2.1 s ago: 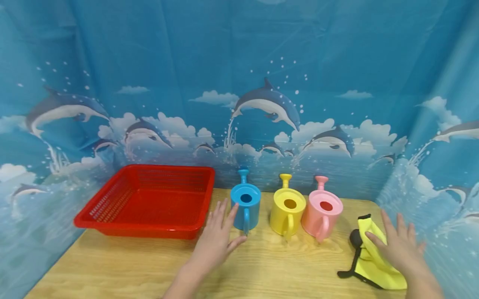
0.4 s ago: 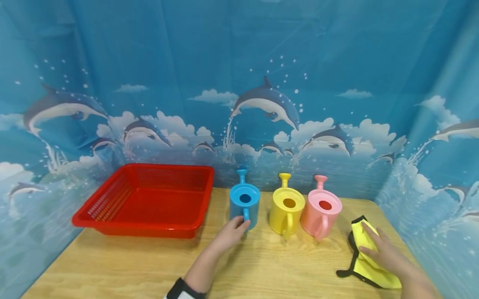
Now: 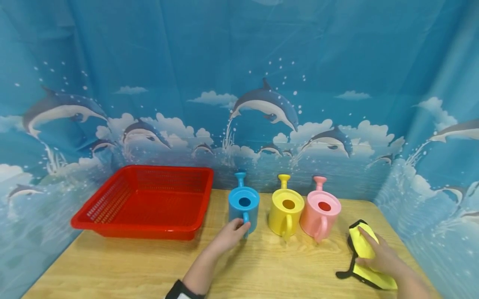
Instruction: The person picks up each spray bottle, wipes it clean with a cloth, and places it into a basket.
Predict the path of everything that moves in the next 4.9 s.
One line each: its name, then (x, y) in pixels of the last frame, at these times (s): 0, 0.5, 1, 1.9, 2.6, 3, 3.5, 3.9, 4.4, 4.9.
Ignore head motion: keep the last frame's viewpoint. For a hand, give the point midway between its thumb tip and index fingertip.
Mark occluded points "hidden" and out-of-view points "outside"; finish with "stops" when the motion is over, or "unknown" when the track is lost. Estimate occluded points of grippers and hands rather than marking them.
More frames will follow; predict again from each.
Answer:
blue plastic watering can: (244, 209) (243, 210) (243, 212) (238, 215) (243, 218) (245, 219) (245, 221) (248, 223) (263, 230) (264, 238)
yellow cloth with black trim: (367, 257) (367, 256) (366, 256) (374, 247) (375, 225) (360, 215) (329, 215) (310, 219) (287, 223) (282, 222)
left hand: (248, 223) (247, 225) (244, 222) (227, 210) (227, 208) (226, 208) (224, 207) (226, 210) (248, 214) (254, 217)

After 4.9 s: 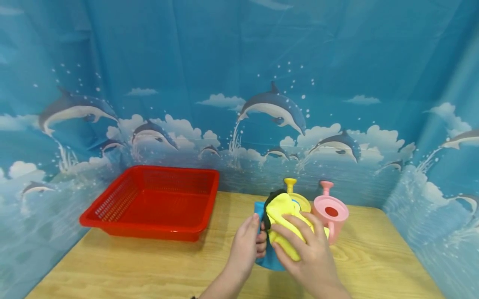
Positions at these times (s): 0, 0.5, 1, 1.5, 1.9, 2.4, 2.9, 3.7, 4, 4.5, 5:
blue plastic watering can: (270, 241) (269, 238) (260, 224) (258, 219) (261, 222) (269, 234) (259, 224) (257, 220) (271, 235) (246, 212) (265, 226)
yellow cloth with black trim: (290, 225) (290, 227) (288, 232) (284, 234) (291, 231) (295, 224) (287, 230) (284, 231) (297, 221) (277, 233) (292, 233)
left hand: (261, 220) (260, 224) (246, 218) (237, 213) (247, 220) (262, 229) (247, 221) (239, 218) (256, 227) (226, 211) (246, 221)
right hand: (272, 237) (269, 235) (265, 250) (262, 255) (265, 245) (275, 229) (264, 245) (260, 244) (279, 224) (257, 242) (276, 231)

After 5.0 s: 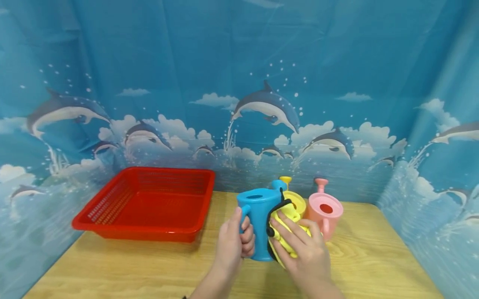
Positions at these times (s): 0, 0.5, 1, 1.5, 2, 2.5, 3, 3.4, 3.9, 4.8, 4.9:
blue plastic watering can: (260, 224) (269, 232) (248, 215) (259, 222) (272, 232) (253, 217) (252, 216) (271, 229) (267, 225) (260, 218) (263, 220)
yellow cloth with black trim: (287, 231) (296, 222) (282, 237) (289, 233) (296, 228) (282, 238) (287, 241) (299, 233) (296, 234) (294, 243) (297, 240)
left hand: (240, 220) (251, 225) (223, 211) (236, 218) (249, 226) (227, 214) (224, 213) (247, 225) (242, 223) (231, 216) (234, 218)
right hand: (271, 229) (281, 220) (265, 238) (275, 226) (285, 215) (270, 227) (274, 230) (290, 215) (288, 218) (283, 229) (285, 225)

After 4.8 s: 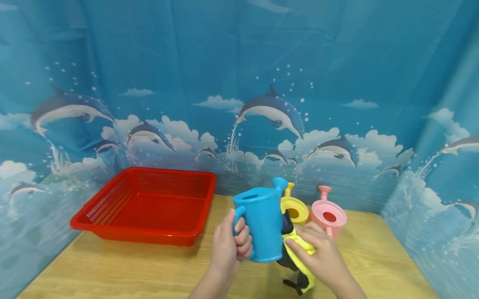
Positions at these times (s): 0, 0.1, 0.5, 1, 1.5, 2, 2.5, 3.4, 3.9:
blue plastic watering can: (263, 225) (266, 227) (281, 238) (276, 235) (261, 222) (278, 234) (281, 235) (266, 222) (279, 233)
yellow cloth with black trim: (297, 252) (300, 250) (311, 240) (308, 242) (298, 250) (307, 235) (311, 228) (302, 237) (311, 229)
left hand: (233, 221) (236, 223) (249, 233) (242, 229) (227, 221) (240, 230) (242, 234) (227, 225) (241, 236)
right hand: (286, 237) (288, 233) (305, 222) (302, 232) (288, 234) (298, 218) (304, 211) (295, 226) (306, 212)

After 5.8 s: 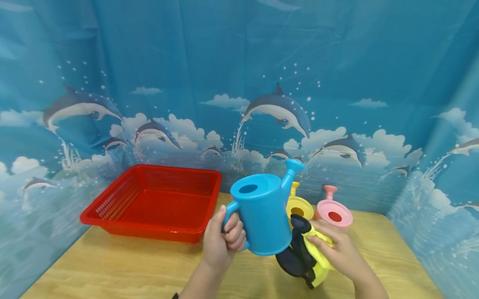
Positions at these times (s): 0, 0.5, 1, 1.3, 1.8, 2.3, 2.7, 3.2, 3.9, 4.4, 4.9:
blue plastic watering can: (263, 215) (261, 214) (258, 212) (259, 211) (259, 211) (258, 212) (257, 213) (255, 218) (266, 231) (261, 231) (254, 231)
yellow cloth with black trim: (307, 251) (318, 242) (321, 240) (324, 239) (326, 238) (326, 238) (327, 238) (327, 238) (318, 244) (298, 235) (301, 235)
left hand: (224, 219) (234, 220) (238, 222) (243, 226) (250, 230) (257, 238) (260, 242) (261, 245) (268, 262) (270, 260) (272, 264)
right hand: (303, 232) (321, 224) (326, 223) (328, 222) (329, 221) (328, 221) (328, 220) (326, 221) (313, 225) (279, 240) (265, 244)

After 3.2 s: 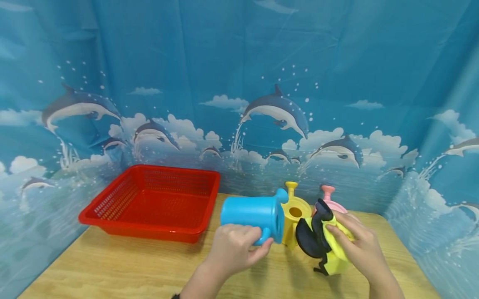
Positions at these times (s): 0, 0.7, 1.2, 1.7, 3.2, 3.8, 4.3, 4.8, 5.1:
blue plastic watering can: (254, 218) (264, 231) (259, 230) (253, 230) (251, 236) (259, 250) (248, 242) (255, 249) (257, 254)
yellow cloth with black trim: (324, 238) (316, 243) (296, 234) (299, 235) (287, 236) (261, 233) (285, 249) (265, 234) (258, 231)
left hand: (259, 244) (266, 261) (268, 259) (270, 263) (263, 262) (259, 266) (256, 270) (262, 278) (258, 277)
right hand: (324, 221) (311, 225) (278, 239) (264, 243) (262, 240) (241, 230) (266, 246) (245, 231) (238, 228)

